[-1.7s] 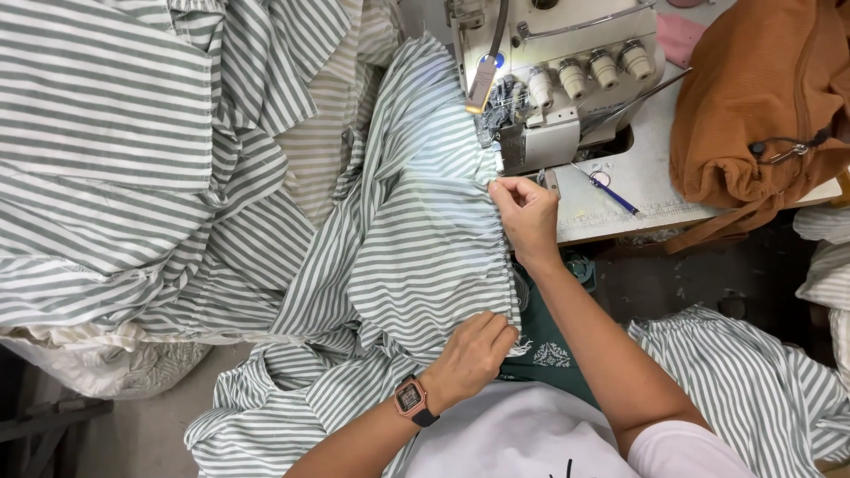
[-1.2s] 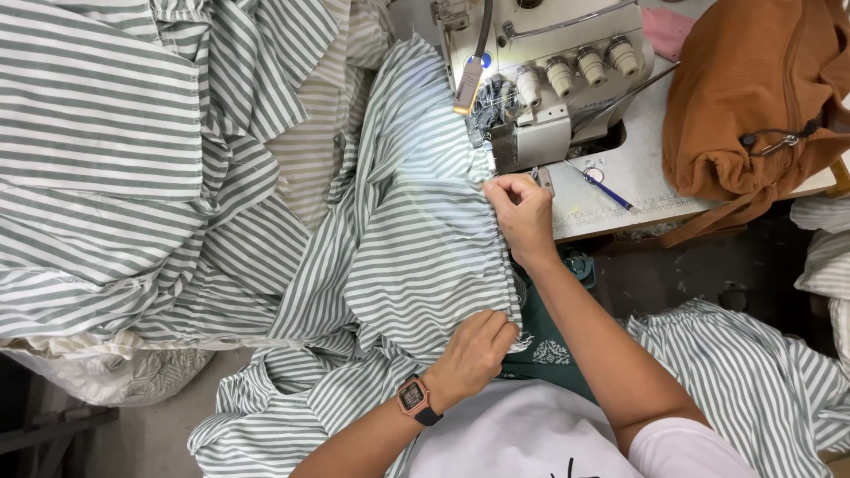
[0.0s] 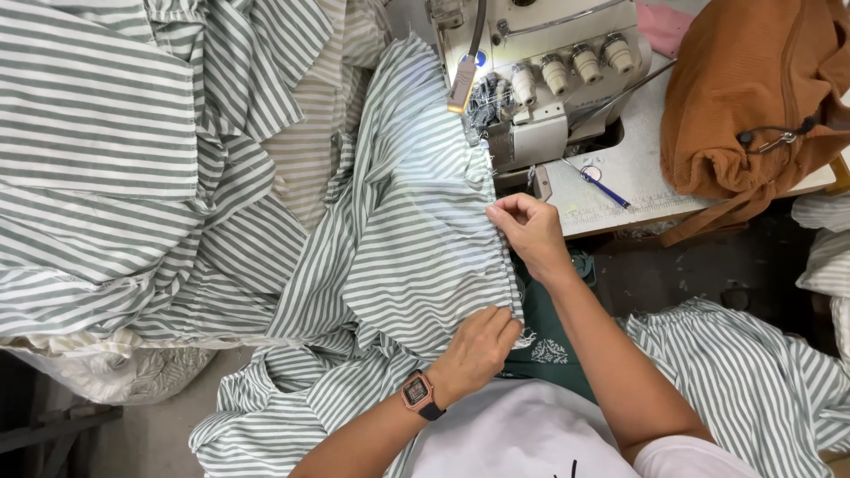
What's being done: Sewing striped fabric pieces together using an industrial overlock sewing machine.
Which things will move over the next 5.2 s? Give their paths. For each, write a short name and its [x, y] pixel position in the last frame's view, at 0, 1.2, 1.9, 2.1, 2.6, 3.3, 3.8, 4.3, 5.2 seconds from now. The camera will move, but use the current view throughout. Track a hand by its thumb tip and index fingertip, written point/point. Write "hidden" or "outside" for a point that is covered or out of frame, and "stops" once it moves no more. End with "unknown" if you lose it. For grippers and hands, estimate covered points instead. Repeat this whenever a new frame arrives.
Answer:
green and white striped garment: [414, 232] [416, 236] [398, 224] [396, 221] [396, 210] [393, 198] [391, 189] [389, 183] [413, 219]
left hand: [500, 321]/[508, 336] [493, 323]/[508, 341] [476, 219]/[483, 210] [471, 208]/[476, 205] [477, 199]/[473, 197] [472, 183]/[468, 186] [470, 165]/[463, 165] [468, 158]/[460, 157] [503, 287]/[513, 293]
right hand: [488, 211]/[489, 212] [491, 201]/[483, 200] [487, 193]/[482, 205] [488, 194]/[481, 200] [485, 183]/[477, 187] [484, 173]/[477, 184] [485, 166]/[483, 181] [484, 162]/[489, 181] [485, 204]/[477, 199]

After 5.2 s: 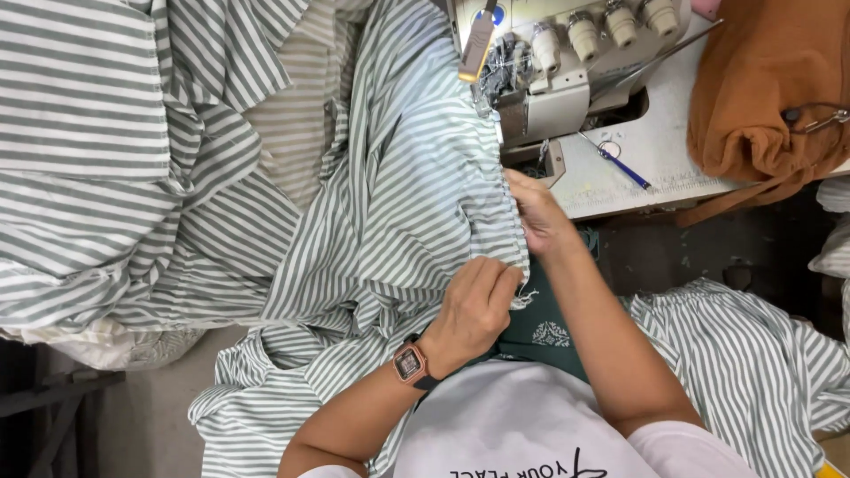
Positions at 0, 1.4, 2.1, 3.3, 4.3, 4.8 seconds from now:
green and white striped garment: [412, 193] [414, 196] [404, 195] [385, 183] [385, 169] [402, 191]
left hand: [510, 271]/[520, 276] [507, 267]/[508, 269] [483, 204]/[492, 204] [473, 162]/[472, 167] [466, 141]/[471, 148] [505, 220]/[505, 229]
right hand: [490, 176]/[481, 170] [499, 191]/[503, 192] [492, 180]/[491, 182] [490, 154]/[492, 150] [488, 126]/[501, 134] [489, 165]/[484, 166]

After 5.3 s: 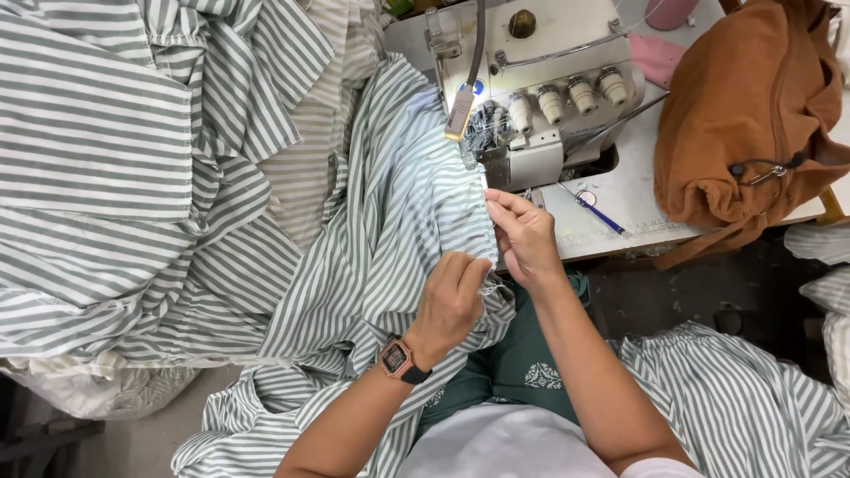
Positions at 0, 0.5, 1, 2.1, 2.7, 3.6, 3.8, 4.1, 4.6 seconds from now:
green and white striped garment: [398, 232] [401, 234] [402, 232] [384, 237] [382, 235] [387, 230] [384, 230] stops
left hand: [477, 264]/[486, 270] [486, 262]/[487, 268] [489, 264]/[491, 261] [462, 250]/[477, 238] [453, 233]/[477, 207] [470, 223]/[477, 222] [471, 226]/[479, 224] [474, 229]/[480, 222] [477, 209]/[475, 208]
right hand: [489, 204]/[485, 192] [489, 224]/[487, 228] [487, 232]/[490, 233] [478, 217]/[469, 206] [481, 200]/[474, 204] [480, 212]/[474, 211] [482, 211]/[473, 209] [488, 205]/[472, 206] [478, 213]/[464, 218]

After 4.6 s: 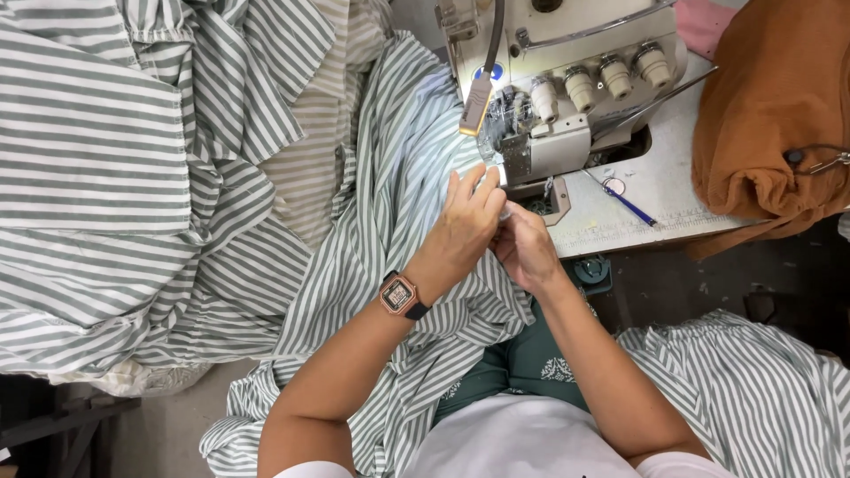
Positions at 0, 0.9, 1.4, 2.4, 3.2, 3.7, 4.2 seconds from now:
green and white striped garment: [392, 226] [399, 224] [393, 221] [384, 221] [384, 224] [378, 216] [373, 213]
left hand: [497, 207]/[494, 206] [482, 189]/[499, 185] [482, 190]/[494, 183] [499, 224]/[486, 181] [486, 191]/[488, 181] [471, 196]/[488, 184] [476, 181]/[482, 175]
right hand: [498, 208]/[483, 213] [483, 238]/[471, 236] [489, 230]/[474, 223] [516, 189]/[495, 181] [517, 193]/[503, 192] [517, 191]/[492, 176] [504, 186]/[489, 163]

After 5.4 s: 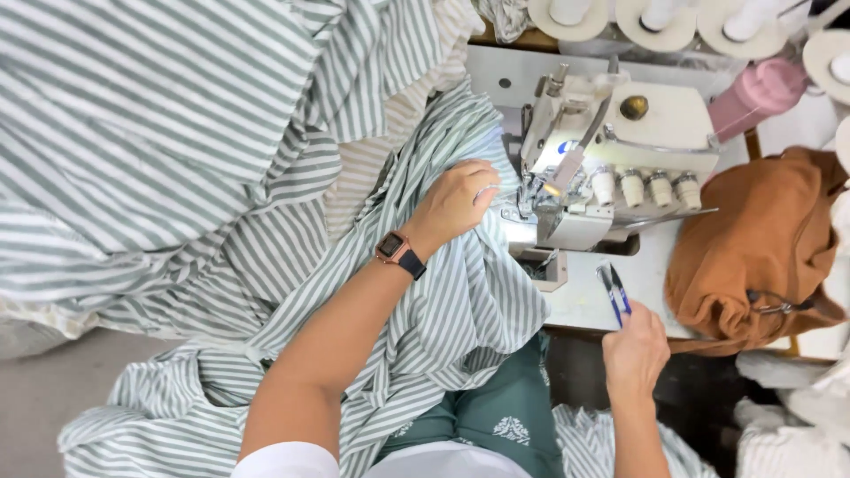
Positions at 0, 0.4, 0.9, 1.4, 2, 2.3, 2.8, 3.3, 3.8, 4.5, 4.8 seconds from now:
green and white striped garment: [452, 272] [452, 285] [398, 261] [410, 285] [522, 403] [384, 449] [421, 443] outside [437, 411] [553, 472] outside
blue thread snips: [616, 295] [587, 303] [519, 199] [586, 272] [597, 286] [603, 293] stops
left hand: [491, 190]/[498, 184] [464, 189]/[471, 199] [465, 189]/[469, 202] [473, 374]/[474, 385] [458, 461]/[472, 435] [253, 382]/[260, 374] [358, 374]/[363, 365] outside outside/[401, 444] outside unknown
right hand: [630, 318]/[631, 302] [577, 311]/[594, 288] [518, 217]/[526, 210] [576, 280]/[594, 267] outside/[357, 448] [407, 453]/[406, 436] [452, 410]/[446, 390] [652, 411]/[651, 427] [494, 405]/[506, 359] [751, 337]/[766, 323] [769, 315]/[797, 292]

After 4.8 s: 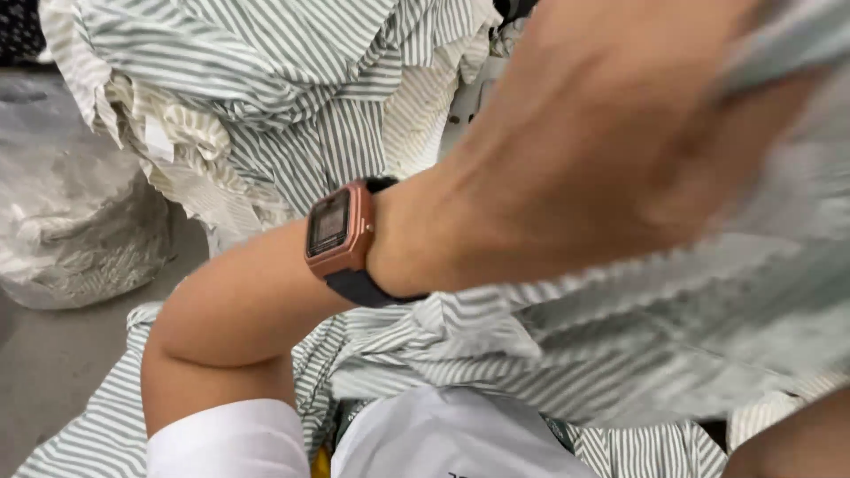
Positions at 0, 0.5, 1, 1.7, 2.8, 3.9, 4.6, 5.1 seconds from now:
green and white striped garment: [598, 325] [417, 292] [441, 342] [461, 349] [463, 234] [468, 160] [460, 178] [513, 180]
left hand: [607, 157]/[640, 123] [289, 402]/[310, 377] [410, 281]/[418, 282] [438, 291]/[432, 285] [373, 14]/[399, 22] outside/[421, 2] outside outside
right hand: [698, 160]/[714, 139] [427, 336]/[392, 311] [530, 381]/[555, 342] [564, 313]/[545, 296] [521, 251]/[523, 258] [531, 201]/[529, 199] [473, 232]/[459, 218] [647, 284]/[631, 273]

